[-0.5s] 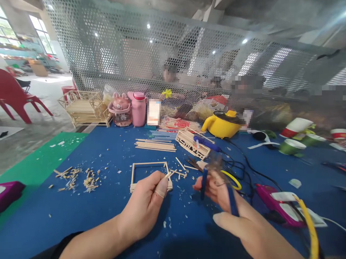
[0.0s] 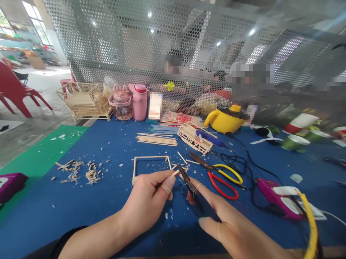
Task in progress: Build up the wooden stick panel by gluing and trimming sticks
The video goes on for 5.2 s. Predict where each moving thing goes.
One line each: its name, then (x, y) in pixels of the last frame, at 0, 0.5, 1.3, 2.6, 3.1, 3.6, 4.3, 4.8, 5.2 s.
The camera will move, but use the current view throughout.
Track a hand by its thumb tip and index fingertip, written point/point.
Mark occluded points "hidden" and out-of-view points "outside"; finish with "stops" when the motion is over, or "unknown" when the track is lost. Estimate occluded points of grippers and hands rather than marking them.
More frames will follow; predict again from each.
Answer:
scissors with red and yellow handles: (214, 173) (214, 173) (214, 173) (214, 173) (214, 173) (214, 173) (219, 166) (196, 199) (189, 196)
blue-handled cutting pliers: (196, 194) (195, 198) (196, 197) (204, 213) (214, 184) (194, 184) (210, 190) stops
wooden stick: (174, 175) (173, 178) (176, 180) (185, 189) (171, 181) (172, 172) (163, 202) (175, 210) (175, 211)
left hand: (176, 176)/(179, 189) (176, 178)/(181, 191) (179, 181)/(187, 191) (188, 191)/(181, 214) (174, 170)/(177, 183) (174, 170)/(174, 178) (177, 174)/(174, 184) (183, 186)/(174, 186) (183, 190)/(172, 191)
right hand: (202, 216)/(183, 175) (202, 217)/(183, 177) (202, 218)/(182, 177) (206, 255)/outside (213, 198)/(201, 171) (185, 190)/(196, 166) (224, 174)/(216, 158) (191, 203)/(190, 184) (186, 202)/(183, 182)

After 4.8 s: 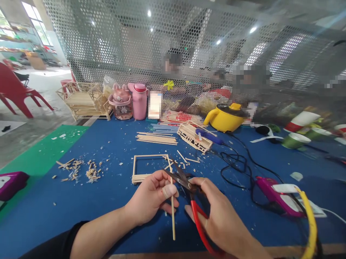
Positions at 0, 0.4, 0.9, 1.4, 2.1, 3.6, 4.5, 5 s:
scissors with red and yellow handles: (194, 196) (187, 192) (184, 194) (200, 201) (205, 208) (218, 176) stops
wooden stick: (173, 206) (174, 207) (174, 207) (170, 197) (177, 188) (167, 168) (151, 173) (155, 173)
left hand: (181, 183)/(173, 184) (181, 187)/(171, 188) (182, 188)/(170, 190) (181, 187)/(179, 189) (180, 188)/(183, 193) (160, 173)/(168, 175) (139, 165)/(131, 179) (145, 172)/(134, 182)
right hand: (190, 201)/(189, 182) (185, 199)/(182, 180) (180, 198)/(179, 183) (194, 213)/(180, 187) (202, 213)/(183, 195) (185, 186)/(184, 167) (169, 174)/(163, 170) (173, 177)/(170, 172)

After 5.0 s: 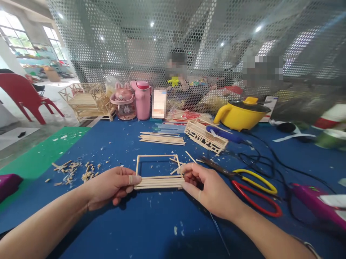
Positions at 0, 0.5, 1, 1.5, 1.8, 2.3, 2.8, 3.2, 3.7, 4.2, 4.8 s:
wooden stick: (159, 178) (158, 173) (159, 174) (159, 175) (159, 175) (168, 177) (167, 177) (171, 175) (171, 171) (158, 176) (152, 171)
left hand: (147, 176)/(133, 188) (141, 164)/(138, 178) (143, 166)/(136, 181) (143, 165)/(137, 181) (144, 166)/(137, 179) (162, 186)/(165, 170) (150, 185)/(166, 173) (154, 186)/(170, 175) (161, 183)/(170, 173) (142, 164)/(142, 168) (145, 168)/(143, 168)
right hand: (182, 183)/(178, 176) (179, 179)/(174, 176) (181, 179)/(175, 181) (183, 181)/(173, 172) (181, 180)/(173, 174) (180, 181)/(172, 176) (192, 172)/(183, 174) (187, 172)/(185, 174) (185, 169)/(183, 167) (153, 167)/(144, 174) (149, 167)/(147, 173)

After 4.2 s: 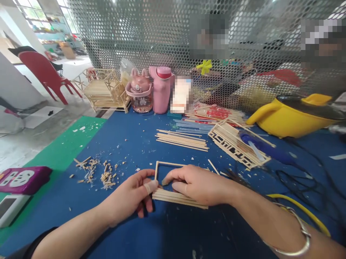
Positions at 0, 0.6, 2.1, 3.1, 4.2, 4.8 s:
wooden stick: (178, 194) (172, 187) (178, 198) (181, 202) (195, 200) (149, 176)
blue hot glue gun: (266, 149) (266, 149) (266, 149) (266, 149) (268, 139) (265, 213)
left hand: (161, 179)/(159, 176) (165, 188)/(161, 178) (160, 186)/(157, 177) (174, 199)/(179, 180) (193, 198)/(189, 202) (146, 178)/(149, 180)
right hand: (174, 184)/(163, 188) (169, 183)/(166, 188) (175, 195)/(168, 200) (174, 195)/(169, 194) (265, 142)/(262, 135) (281, 232)/(252, 200)

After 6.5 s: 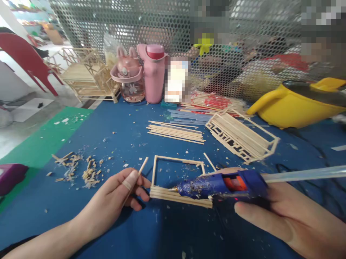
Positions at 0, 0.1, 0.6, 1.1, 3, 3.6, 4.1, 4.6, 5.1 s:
wooden stick: (139, 172) (137, 170) (133, 168) (134, 167) (140, 174) (142, 175) (195, 193) (193, 193) (187, 194)
blue hot glue gun: (223, 186) (207, 180) (189, 177) (188, 176) hidden (259, 131) (263, 137) stops
thin wooden spacer strip: (165, 190) (164, 187) (167, 187) (168, 187) (174, 191) stops
left hand: (141, 169)/(145, 185) (139, 167)/(144, 183) (132, 166)/(139, 183) (132, 166)/(139, 183) (140, 179)/(142, 180) (144, 180)/(145, 181) (173, 198)/(202, 192) (173, 198)/(194, 201) (165, 188)/(190, 174)
right hand: (229, 202)/(209, 171) (212, 199)/(192, 170) (193, 194)/(177, 173) (193, 194)/(176, 172) unknown

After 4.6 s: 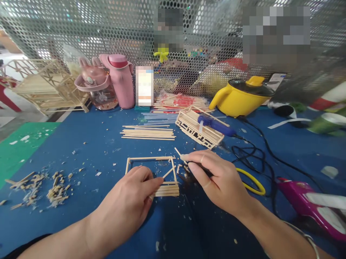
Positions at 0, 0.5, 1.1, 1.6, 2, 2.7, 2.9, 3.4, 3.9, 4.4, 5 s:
wooden stick: (162, 183) (155, 186) (146, 184) (148, 184) (151, 186) stops
thin wooden spacer strip: (147, 187) (147, 187) (147, 187) (147, 187) (147, 187) (147, 187) (147, 187) (147, 187) (143, 180) (131, 156) hidden
left hand: (142, 192)/(163, 190) (133, 184)/(155, 167) (127, 204)/(125, 183) (123, 194)/(125, 174) (170, 196)/(174, 178) (160, 194)/(168, 172) (118, 152)/(121, 142) (115, 167)/(121, 160) (114, 183)/(117, 173) (89, 165)/(99, 162) (163, 209)/(164, 179)
right hand: (192, 162)/(183, 160) (187, 170)/(178, 166) (162, 196)/(153, 180) (166, 197)/(157, 173) (192, 178)/(190, 144) (214, 168)/(207, 158) (211, 182)/(206, 187) (186, 174)/(181, 173) (176, 184)/(173, 175) (177, 190)/(173, 163) (201, 159)/(199, 158)

